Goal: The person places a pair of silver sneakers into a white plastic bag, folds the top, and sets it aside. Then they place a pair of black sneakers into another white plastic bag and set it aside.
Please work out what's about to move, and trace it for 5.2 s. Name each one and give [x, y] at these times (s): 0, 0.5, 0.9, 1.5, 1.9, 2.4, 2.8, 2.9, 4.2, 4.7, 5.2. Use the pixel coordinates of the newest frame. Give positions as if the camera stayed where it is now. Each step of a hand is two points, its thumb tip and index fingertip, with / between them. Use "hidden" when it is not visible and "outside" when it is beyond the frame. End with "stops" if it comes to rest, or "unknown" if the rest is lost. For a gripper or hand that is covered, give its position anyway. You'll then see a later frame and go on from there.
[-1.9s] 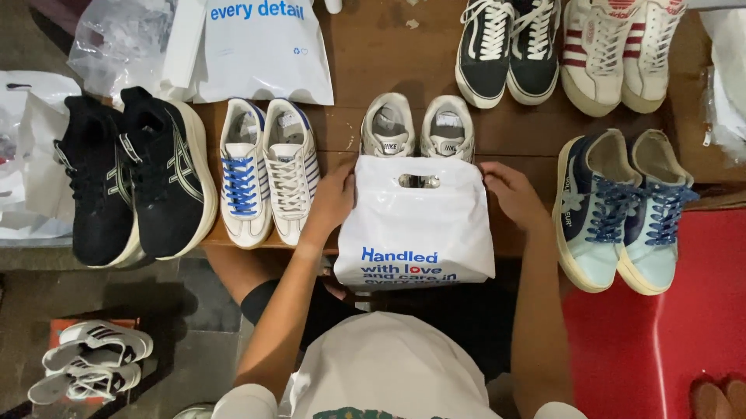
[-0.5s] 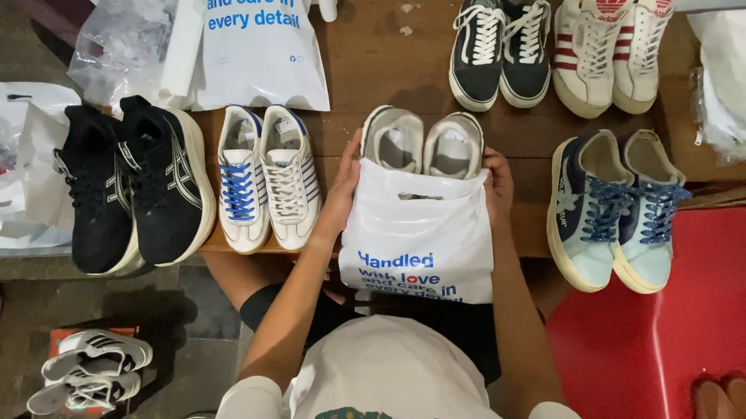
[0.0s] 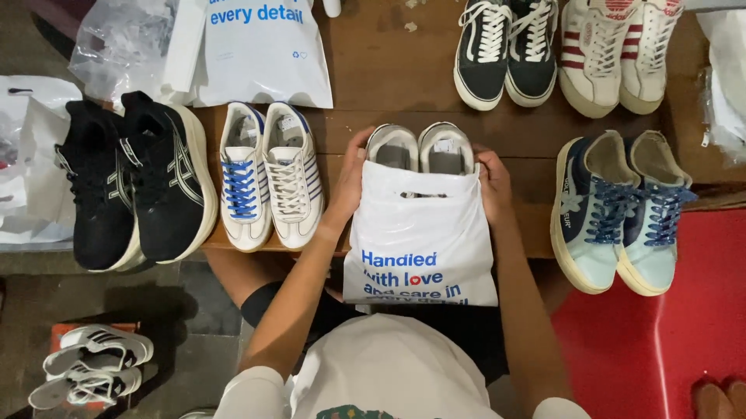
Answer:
white plastic bag with blue lettering: [420, 239] [416, 231] [416, 229] [419, 231] [424, 226] [422, 222] [423, 219] [422, 216] [424, 214] [434, 215] [450, 198]
pair of silver sneakers: [420, 151] [427, 143] [432, 142] hidden hidden hidden hidden hidden hidden hidden hidden
left hand: [359, 145]/[370, 131] [360, 134]/[373, 144] [372, 123]/[384, 130] [361, 124]/[391, 141] [379, 127]/[388, 154] [356, 105]/[367, 140] [365, 107]/[372, 109] [366, 102]/[374, 108] [366, 109]/[365, 112] [421, 187]/[389, 176] [475, 167]/[448, 168]
right hand: [480, 159]/[471, 164] [472, 154]/[465, 164] [476, 155]/[463, 164] [480, 146]/[465, 158] [486, 138]/[473, 148] [489, 122]/[478, 129] [501, 121]/[477, 126] [500, 114]/[481, 119] [503, 126]/[498, 120] [515, 147]/[515, 143] [545, 211]/[562, 203]

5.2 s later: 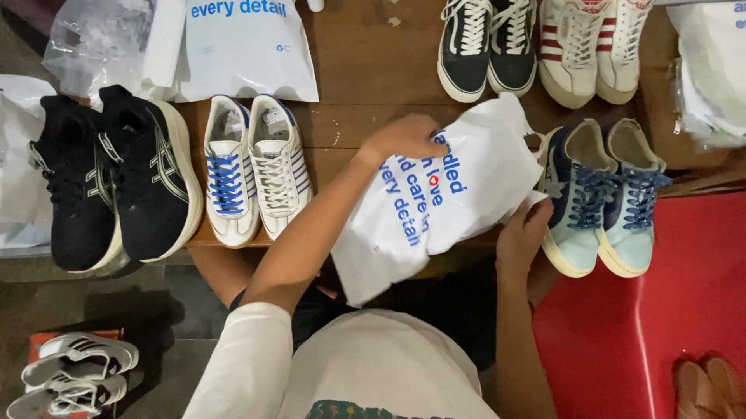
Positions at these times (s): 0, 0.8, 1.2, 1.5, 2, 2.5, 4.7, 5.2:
white plastic bag with blue lettering: [437, 190] [408, 129] [406, 132] [403, 133] [400, 136] [399, 138] outside [388, 126]
left hand: [460, 158]/[434, 161] [443, 127]/[461, 105] [381, 219]/[349, 183] [360, 204]/[350, 177] [362, 247]/[347, 191] [347, 215]/[364, 197] outside [331, 217]/[347, 214]
right hand: [529, 199]/[545, 192] [366, 246]/[360, 233] [459, 222]/[497, 190] [485, 206]/[474, 174] [478, 244]/[483, 191] [470, 204]/[463, 178] unknown

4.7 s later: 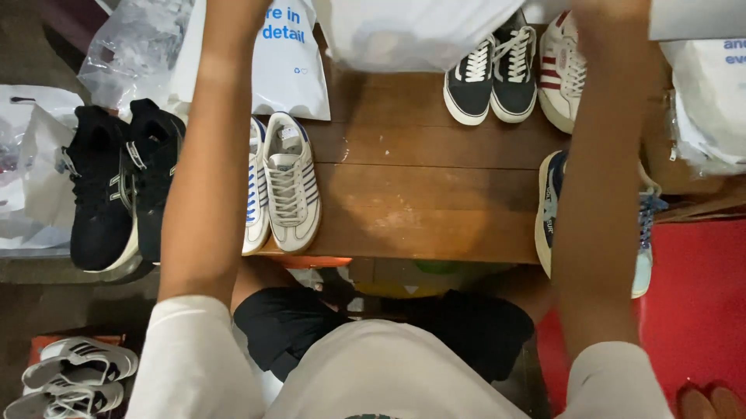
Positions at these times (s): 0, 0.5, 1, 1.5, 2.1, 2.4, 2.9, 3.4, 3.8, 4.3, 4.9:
white plastic bag with blue lettering: [420, 29] [400, 146] [402, 156] [396, 130] [398, 142] [405, 145] stops
left hand: [306, 29]/[325, 27] [342, 230]/[357, 227] [391, 196]/[351, 194] [378, 169]/[350, 162] [342, 213]/[330, 202] [358, 228]/[355, 229] [368, 229]/[371, 239] [363, 229]/[362, 239] [364, 229]/[364, 240] [369, 228]/[373, 237] [370, 228]/[374, 237]

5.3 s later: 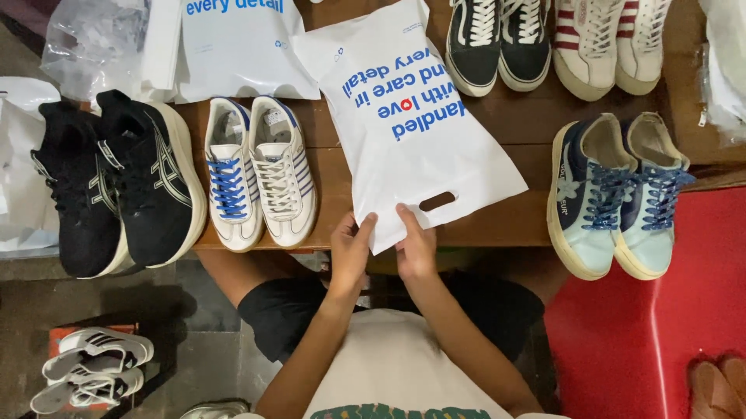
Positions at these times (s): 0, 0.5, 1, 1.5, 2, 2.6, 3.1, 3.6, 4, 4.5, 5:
white plastic bag with blue lettering: [406, 125] [405, 124] [406, 124] [406, 126] [405, 128] [405, 129] [403, 128] [402, 128] [402, 131] [424, 156] [422, 156]
left hand: [376, 208]/[378, 214] [391, 201]/[384, 204] [397, 202]/[386, 209] [394, 205]/[384, 214] [391, 206]/[384, 211] [392, 207]/[384, 213] [391, 207]/[383, 216] [389, 207]/[382, 216] [381, 210]/[382, 220] [433, 273]/[443, 277] [388, 133]/[383, 97]
right hand: [395, 203]/[399, 203] [414, 200]/[417, 204] [424, 193]/[430, 198] [446, 190]/[448, 197] [467, 182]/[471, 184] [491, 177]/[492, 180] [515, 173]/[511, 173] [507, 172]/[506, 177] [513, 173]/[505, 176] [479, 206]/[494, 190] [504, 173]/[529, 145]

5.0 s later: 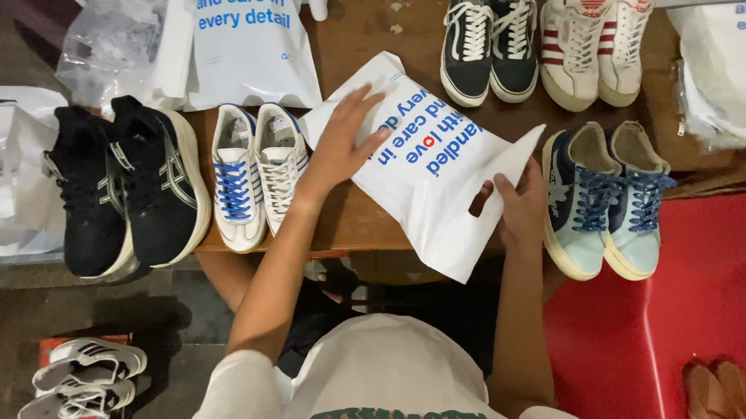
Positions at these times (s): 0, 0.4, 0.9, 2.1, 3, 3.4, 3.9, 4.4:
white plastic bag with blue lettering: [422, 161] [421, 163] [432, 176] [401, 182] [389, 81] [399, 89] [411, 126] [398, 124]
left hand: [391, 137]/[386, 104] [428, 171]/[411, 146] [411, 179]/[397, 137] [336, 97]/[317, 100] outside outside [298, 131]/[315, 76] [313, 78]/[320, 73]
right hand: [499, 178]/[521, 152] [474, 168]/[497, 131] [529, 157]/[560, 127] [479, 156]/[482, 147] outside outside [555, 123]/[528, 69] [496, 80]/[484, 75]

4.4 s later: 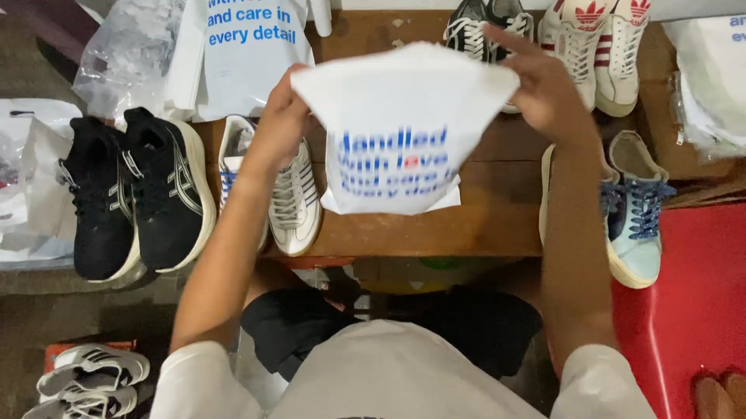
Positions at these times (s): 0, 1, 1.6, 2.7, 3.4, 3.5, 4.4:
white plastic bag with blue lettering: [396, 130] [386, 159] [384, 109] [381, 47] [382, 65] stops
left hand: [315, 87]/[321, 82] [339, 125]/[332, 114] [350, 198]/[354, 183] [379, 218]/[374, 204] [382, 217]/[377, 206] [381, 217]/[378, 206] [403, 205]/[376, 151]
right hand: [492, 87]/[480, 82] [433, 153]/[447, 129] [389, 188]/[379, 150] [374, 121]/[386, 71] [408, 182]/[423, 149] [411, 191]/[424, 164] [386, 205]/[378, 193]

